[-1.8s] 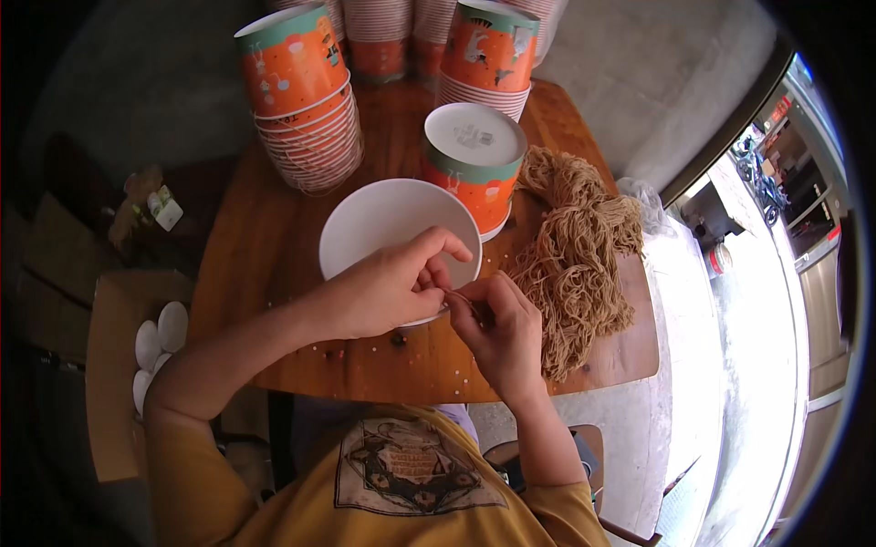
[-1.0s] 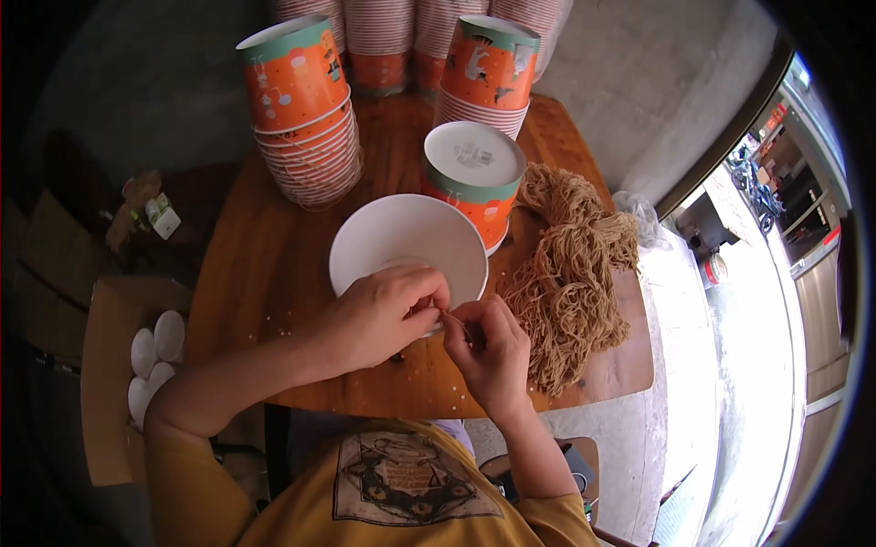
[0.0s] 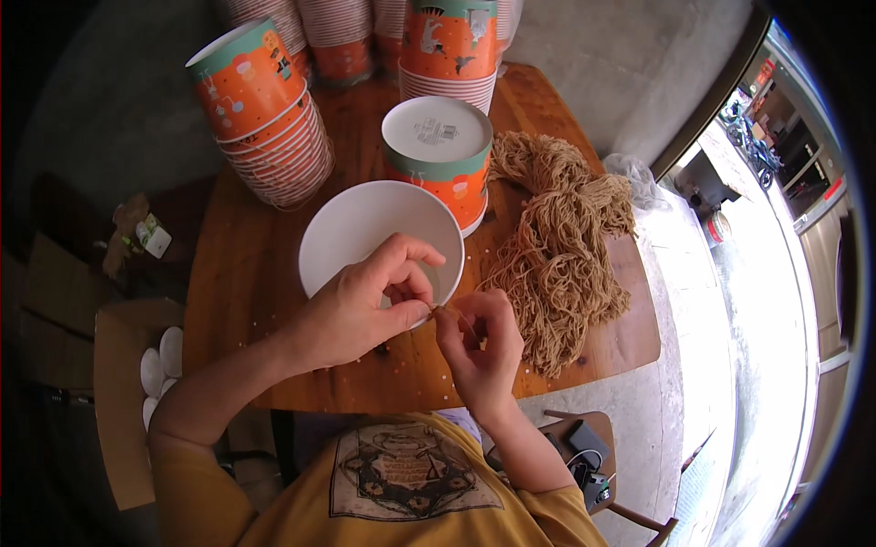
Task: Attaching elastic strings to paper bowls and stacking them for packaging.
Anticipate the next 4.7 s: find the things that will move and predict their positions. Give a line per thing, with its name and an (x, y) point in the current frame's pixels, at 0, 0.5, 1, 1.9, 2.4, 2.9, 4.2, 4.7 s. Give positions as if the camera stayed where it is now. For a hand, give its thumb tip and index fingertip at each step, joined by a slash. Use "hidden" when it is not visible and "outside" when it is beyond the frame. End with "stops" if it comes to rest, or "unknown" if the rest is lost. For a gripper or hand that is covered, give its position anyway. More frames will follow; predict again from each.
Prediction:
orange paper bowl with white interior: (379, 246) (385, 249) (382, 254) (383, 259) (384, 255) (384, 257) stops
thin tan elastic string: (437, 309) (436, 311) (446, 312) (435, 322) (433, 325) (434, 328) (422, 324) (430, 334)
left hand: (422, 312)/(434, 266) (427, 316)/(433, 267) (430, 314)/(435, 273) (422, 327)/(444, 284) (407, 316)/(414, 307) (415, 321)/(415, 311) (401, 308)/(403, 303) (413, 317)/(414, 308)
right hand: (444, 315)/(459, 309) (452, 317)/(451, 307) (464, 309)/(463, 310) (448, 322)/(450, 316) (449, 333)/(451, 327) (428, 342)/(445, 326) (445, 349)/(457, 342) (443, 363)/(446, 357)

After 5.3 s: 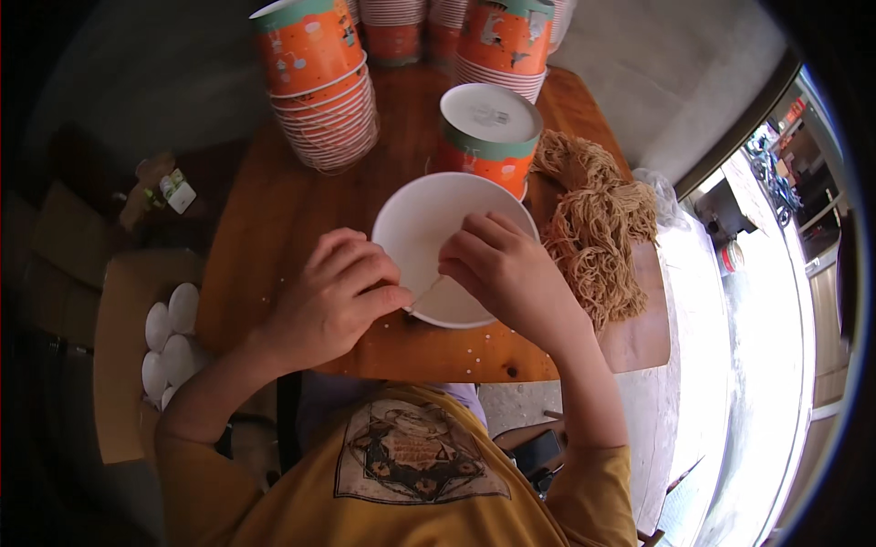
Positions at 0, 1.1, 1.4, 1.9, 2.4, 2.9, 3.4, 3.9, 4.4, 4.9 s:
orange paper bowl with white interior: (449, 246) (437, 245) (435, 246) (413, 250) (389, 224) (378, 229) (380, 223) (402, 219) (404, 219) (410, 221)
thin tan elastic string: (427, 290) (426, 267) (426, 269) (434, 205) (420, 227) (405, 179) (422, 177) (444, 203) (445, 203) (462, 234)
left hand: (390, 306)/(397, 296) (409, 328)/(398, 305) (396, 327)/(399, 313) (339, 225)/(343, 218) (422, 288)/(427, 258) (348, 257)/(367, 231) (380, 251)/(386, 243) (410, 258)/(419, 242) (420, 252)/(432, 237) (436, 272)/(442, 255)
right hand: (454, 267)/(459, 256) (439, 245)/(453, 241) (436, 249)/(449, 242) (540, 202)/(528, 211) (497, 248)/(481, 234) (433, 264)/(421, 236) (434, 266)/(431, 228) (439, 275)/(439, 237) (456, 264)/(449, 236) (471, 272)/(459, 259)

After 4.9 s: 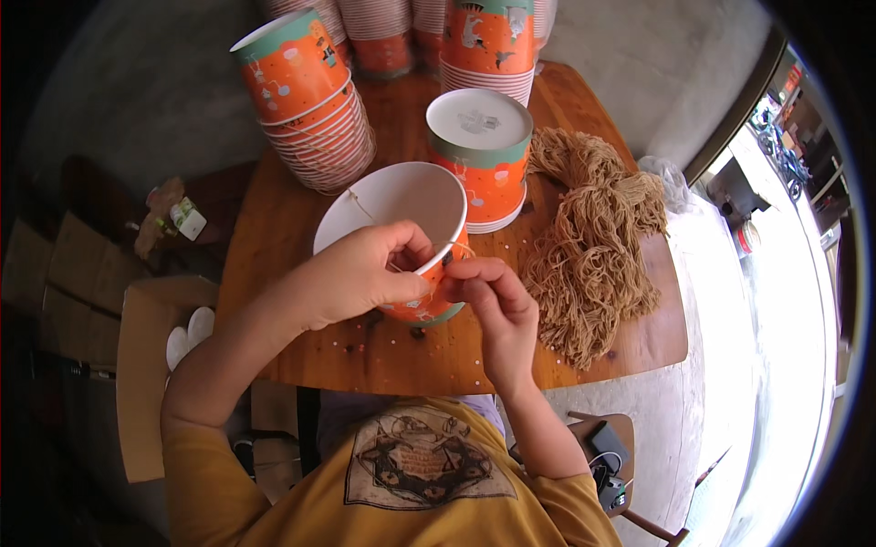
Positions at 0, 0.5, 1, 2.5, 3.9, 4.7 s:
thin tan elastic string: (454, 246) (478, 261) (483, 266) (495, 259) (486, 239) (487, 240)
left hand: (429, 287)/(436, 269) (460, 329)/(471, 287) (472, 337)/(469, 315) (431, 305)/(428, 300) (434, 300)/(442, 280) (449, 278)/(447, 279)
right hand: (467, 283)/(454, 272) (520, 282)/(501, 270) (528, 293)/(504, 279) (502, 300)/(506, 285) (460, 300)/(471, 301) (462, 293)/(475, 293)

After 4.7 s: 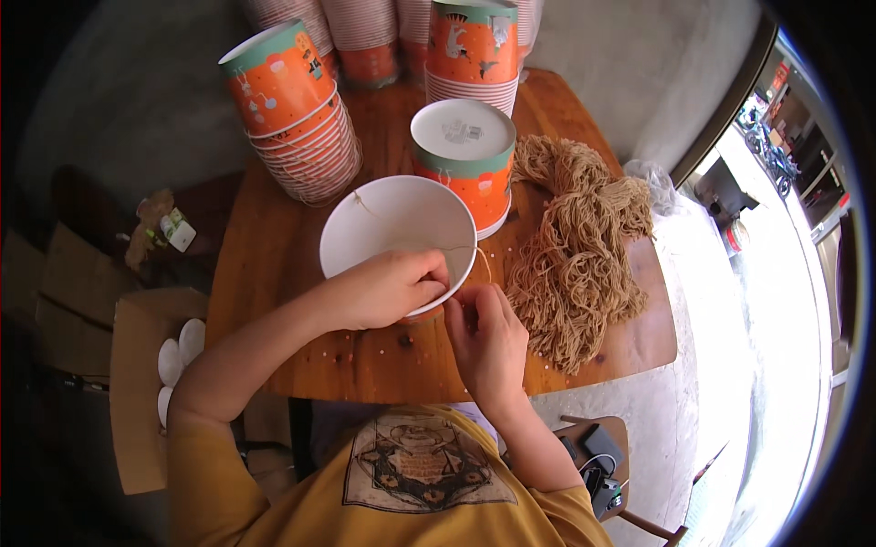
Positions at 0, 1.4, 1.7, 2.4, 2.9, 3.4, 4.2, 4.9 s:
orange paper bowl with white interior: (398, 242) (380, 247) (377, 241) (376, 243) (376, 239) (383, 241) (390, 240) (395, 240)
thin tan elastic string: (474, 249) (445, 232) (455, 239) (457, 229) (460, 253) (463, 270) (443, 291) (448, 264)
left hand: (437, 287)/(436, 288) (444, 272)/(456, 270) (440, 251)/(444, 258) (457, 261)/(456, 272) (455, 260)/(452, 271) (452, 262)/(455, 272) (462, 260)/(464, 274) (452, 276)/(457, 257)
right hand: (450, 302)/(463, 302) (455, 256)/(451, 257) (481, 281)/(479, 259) (480, 252)/(478, 242) (470, 277)/(475, 266) (468, 290)/(473, 276) (466, 298)/(454, 282) (465, 286)/(473, 275)

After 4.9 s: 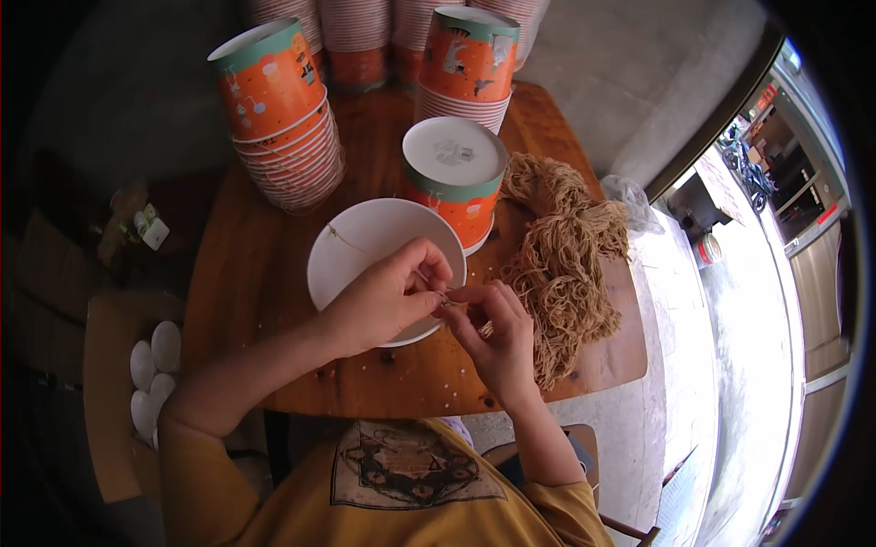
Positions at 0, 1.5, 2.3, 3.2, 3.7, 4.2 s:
orange paper bowl with white interior: (383, 263) (388, 264) (390, 265) (402, 264) stops
thin tan elastic string: (435, 289) (452, 305) (458, 301) (461, 294) (463, 302) (467, 299)
left hand: (438, 301)/(444, 282) (440, 310)/(440, 298) (442, 314)/(439, 303) (445, 307)/(452, 273) (447, 304)/(449, 274) (456, 308)/(456, 279)
right hand: (450, 310)/(459, 300) (458, 311)/(466, 308) (456, 320)/(465, 316) (462, 310)/(466, 305) (463, 318)/(475, 302) (462, 327)/(473, 316)

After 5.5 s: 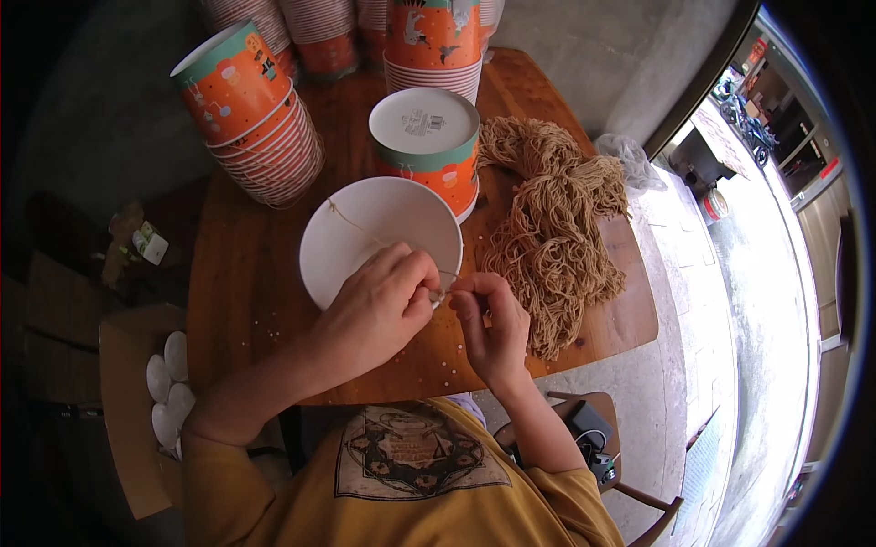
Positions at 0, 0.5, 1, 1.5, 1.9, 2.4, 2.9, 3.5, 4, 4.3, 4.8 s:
thin tan elastic string: (448, 273) (448, 290) (449, 280) (450, 280) (457, 276) (462, 276) (459, 256) (454, 275) (449, 276) (444, 278) (441, 302)
left hand: (422, 293)/(424, 280) (434, 296)/(430, 291) (431, 291)/(425, 287) (429, 291)/(426, 286) (429, 301)/(430, 286) (443, 302)/(440, 290) (443, 299)/(438, 294) (437, 310)/(430, 298) (436, 307)/(424, 297) (434, 308)/(422, 299) (408, 336)/(400, 321)
right hand: (454, 295)/(463, 288) (442, 312)/(454, 281) (455, 307)/(464, 294) (449, 315)/(464, 294) (461, 317)/(482, 296) (472, 310)/(482, 297) (461, 314)/(469, 292) (465, 312)/(470, 304) (458, 316)/(456, 301) (454, 318)/(455, 303) (481, 309)/(474, 292)

